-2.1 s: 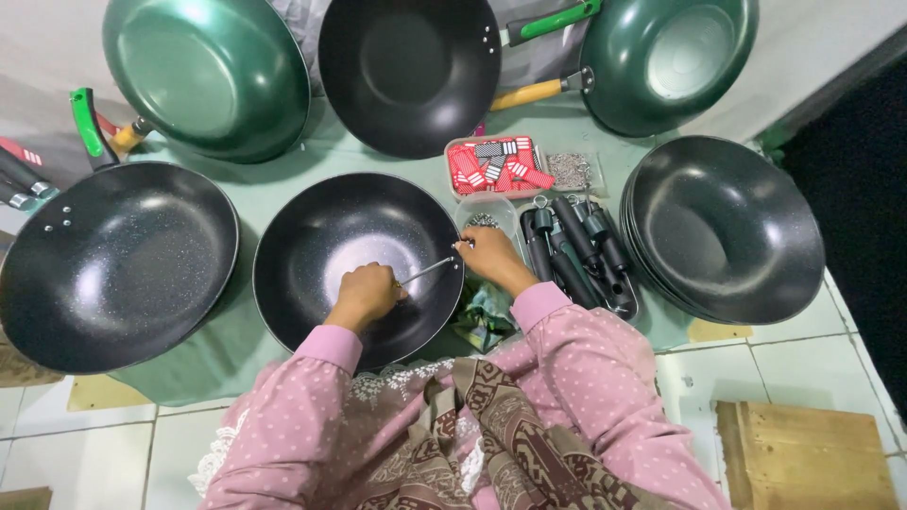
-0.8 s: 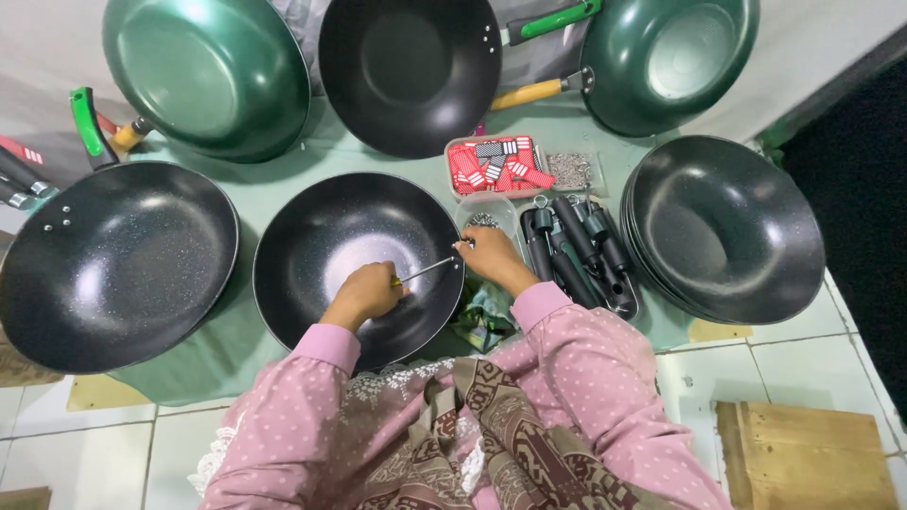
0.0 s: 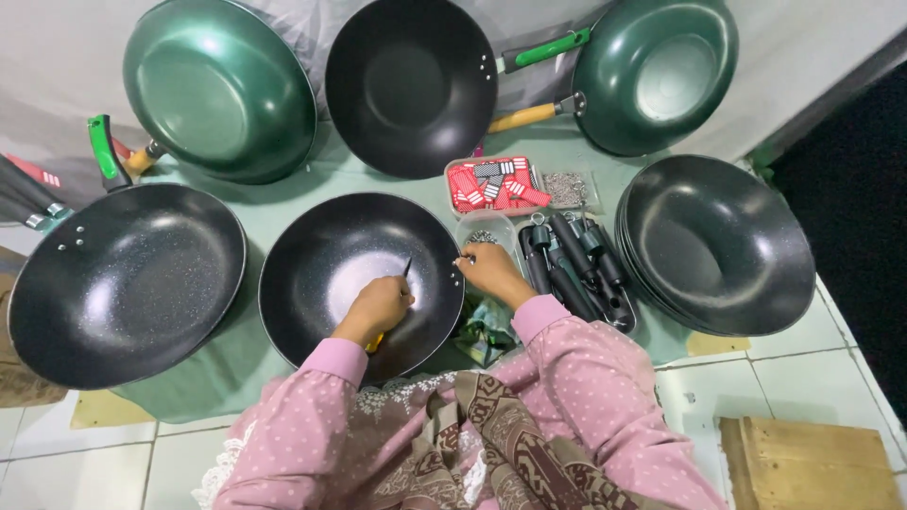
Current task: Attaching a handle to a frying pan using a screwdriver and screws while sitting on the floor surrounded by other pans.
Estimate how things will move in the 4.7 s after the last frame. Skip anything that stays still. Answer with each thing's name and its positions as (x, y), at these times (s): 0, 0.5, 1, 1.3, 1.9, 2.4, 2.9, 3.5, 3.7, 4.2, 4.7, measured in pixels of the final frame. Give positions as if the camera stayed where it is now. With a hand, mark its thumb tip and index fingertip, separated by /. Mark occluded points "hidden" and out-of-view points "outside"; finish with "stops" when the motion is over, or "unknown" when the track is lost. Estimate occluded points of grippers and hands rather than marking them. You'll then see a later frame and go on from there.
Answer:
yellow-handled screwdriver: (393, 302) (346, 276) (373, 275) (398, 283) (407, 294) (408, 295) (408, 293) (411, 283) stops
left hand: (410, 302)/(405, 298) (378, 297)/(359, 275) (356, 295)/(349, 280) (381, 301)/(378, 286) (388, 309)/(385, 293) (387, 311)/(386, 295) (387, 307)/(383, 291) (386, 300)/(387, 288) stops
right hand: (459, 262)/(463, 259) (456, 263)/(460, 258) (456, 260)/(458, 256) (462, 261)/(463, 262) (461, 262)/(463, 262) (463, 261)/(464, 260) (464, 259)/(465, 257) (473, 253)/(488, 233) (476, 253)/(509, 237) (464, 261)/(490, 237) (462, 260)/(485, 235)

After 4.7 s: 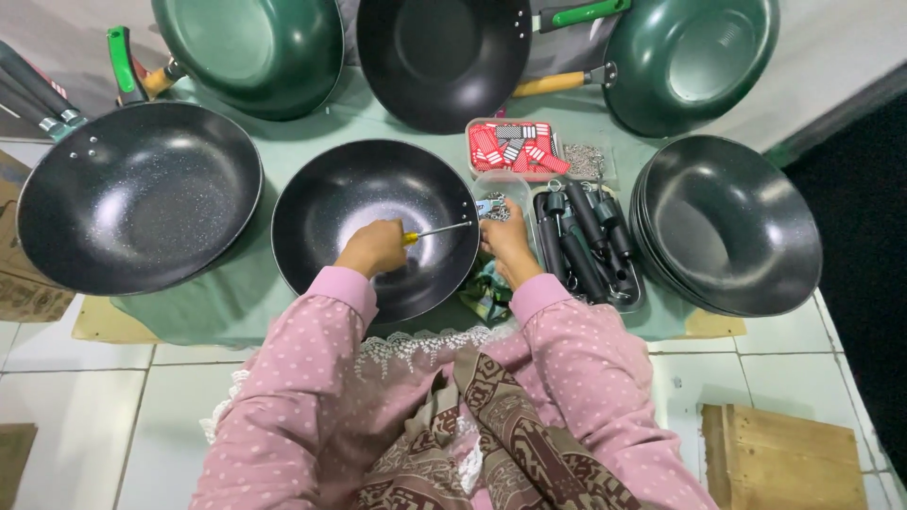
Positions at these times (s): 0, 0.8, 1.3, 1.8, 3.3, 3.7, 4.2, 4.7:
yellow-handled screwdriver: (422, 234) (423, 234) (424, 234) (426, 237) (429, 239) (435, 238) (504, 270) (514, 263)
left hand: (402, 253)/(397, 240) (404, 249)/(399, 235) (405, 250)/(401, 234) (413, 255)/(404, 240) (420, 259)/(408, 243) (423, 250)/(413, 244) (503, 291)/(502, 288) (531, 267)/(512, 248)
right hand: (480, 223)/(506, 200) (484, 220)/(507, 198) (484, 220)/(506, 197) (484, 219)/(506, 196) (485, 219)/(508, 195) (483, 217)/(508, 195) (530, 245)/(533, 224) (526, 265)/(516, 256)

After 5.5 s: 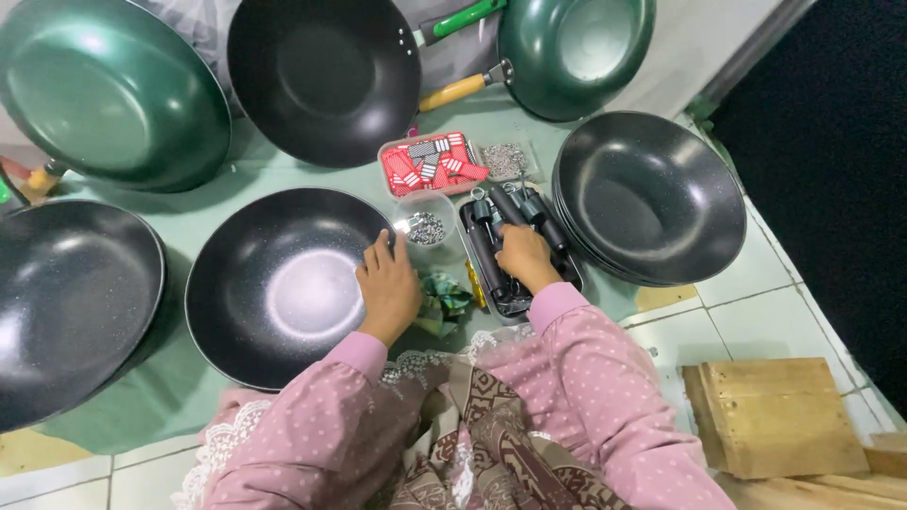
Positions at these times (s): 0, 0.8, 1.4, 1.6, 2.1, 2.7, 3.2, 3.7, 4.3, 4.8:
black speckled frying pan: (295, 288) (274, 300) (274, 300) (274, 300) (280, 292) (284, 293) stops
black pan handle grip: (506, 208) (450, 238) (431, 249) (423, 246) (474, 211) (464, 239) (454, 249) (459, 245) (459, 245) (450, 252)
shiny metal handle collar: hidden (425, 269) (389, 255) (390, 259) (409, 252) (420, 249) (417, 256) (428, 252) (424, 253) hidden
left hand: (410, 275)/(400, 236) (437, 280)/(428, 251) (420, 259)/(402, 229) (421, 259)/(411, 233) (423, 268)/(417, 233) (418, 269)/(415, 249) (417, 271)/(414, 250) (430, 266)/(424, 245) (423, 268)/(414, 249) (416, 271)/(409, 251)
right hand: (500, 255)/(503, 238) (423, 263)/(428, 225) (417, 273)/(415, 240) (413, 274)/(403, 250) (461, 233)/(470, 204) (469, 256)/(460, 231) (456, 259)/(450, 241) (465, 253)/(457, 236) (466, 255)/(461, 236) (452, 260)/(447, 242)

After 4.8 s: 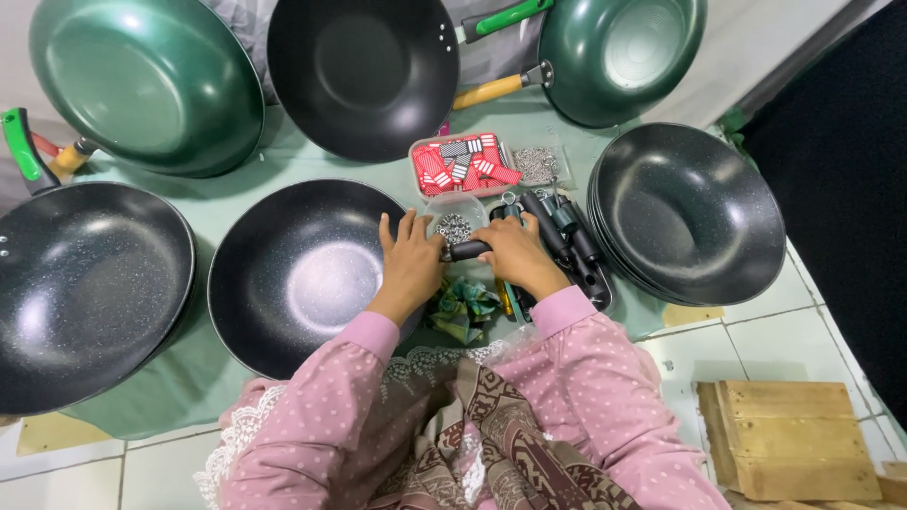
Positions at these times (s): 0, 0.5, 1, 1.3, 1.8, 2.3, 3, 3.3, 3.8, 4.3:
black pan handle grip: (473, 249) (476, 249) (483, 243) (474, 249) (487, 246) (473, 253) (480, 247) (500, 244) stops
left hand: (442, 266)/(437, 246) (450, 267)/(443, 245) (453, 265)/(447, 243) (446, 267)/(439, 248) (453, 265)/(446, 247) (445, 269)/(438, 250) (448, 266)/(443, 245) (464, 251)/(462, 240) (518, 314)/(517, 285) (518, 311)/(513, 279)
right hand: (479, 258)/(475, 239) (484, 258)/(479, 239) (495, 254)/(490, 235) (482, 260)/(478, 242) (498, 257)/(493, 237) (479, 261)/(477, 243) (481, 246)/(479, 228) (550, 209)/(544, 200) (534, 263)/(530, 258) (524, 251)/(521, 240)

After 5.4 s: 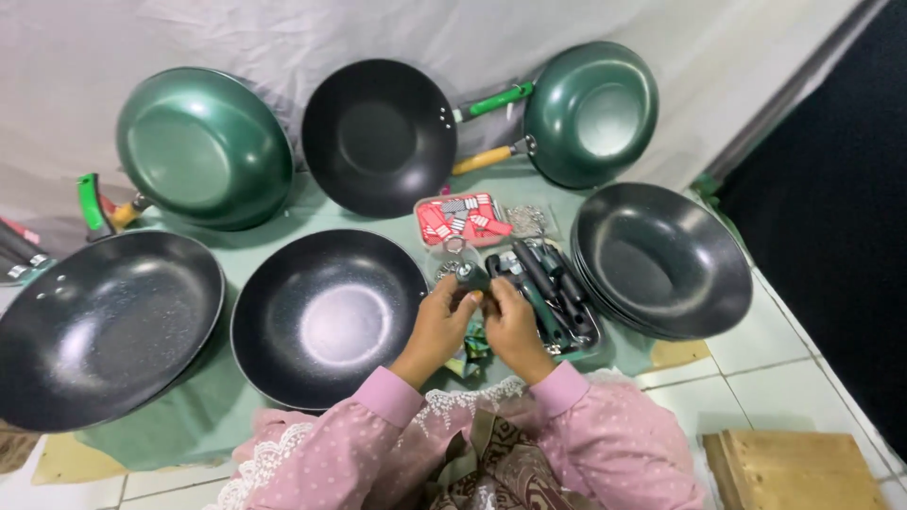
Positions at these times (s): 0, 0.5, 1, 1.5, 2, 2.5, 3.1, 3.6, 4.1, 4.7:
green end cap with long eye bolt: (472, 279) (412, 292) (402, 306) (419, 280) (387, 280) (390, 290) (382, 274) (377, 267) (412, 280) (452, 295)
left hand: (476, 296)/(477, 281) (411, 304)/(431, 297) (380, 316)/(388, 301) (397, 292)/(383, 263) (373, 276)/(369, 270) (365, 292)/(390, 295) (368, 273)/(351, 268) (380, 269)/(343, 244) (419, 287)/(383, 250) (466, 309)/(448, 283)
right hand: (488, 299)/(477, 287) (430, 314)/(422, 306) (449, 278)/(441, 270) (442, 281)/(439, 275) (464, 263)/(461, 254) (458, 259)/(457, 248) (470, 260)/(469, 256) (443, 284)/(438, 281) (440, 288)/(432, 286) (470, 280)/(468, 277)

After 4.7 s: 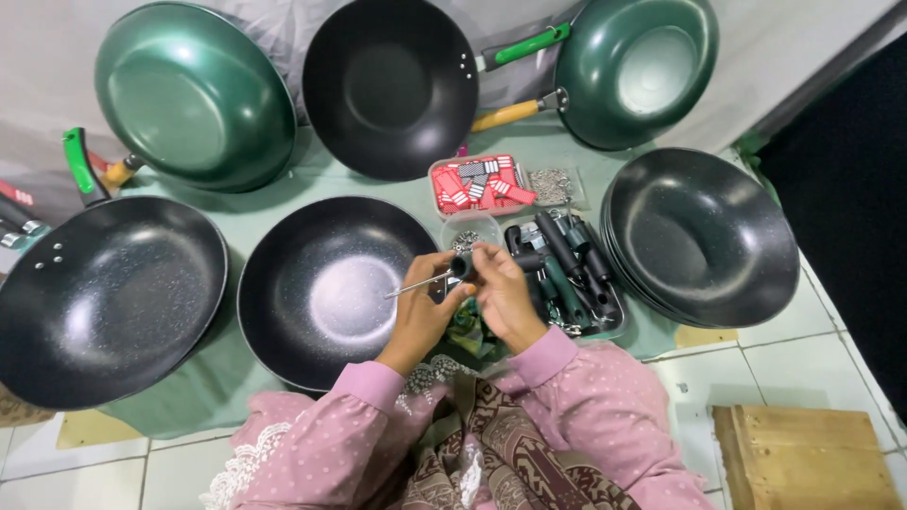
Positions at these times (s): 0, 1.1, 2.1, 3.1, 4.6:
black pan handle grip: (522, 264) (522, 264) (522, 264) (506, 271) (495, 259)
green end cap with long eye bolt: (459, 268) (603, 253) (552, 260) (553, 267) (542, 247)
left hand: (475, 286)/(454, 256) (456, 292)/(453, 273) (456, 290)/(450, 274) (456, 289)/(449, 274) (449, 282)/(442, 267)
right hand: (479, 249)/(477, 245) (619, 240)/(632, 233) (551, 251)/(555, 243) (544, 284)/(547, 255) (531, 261)/(534, 236)

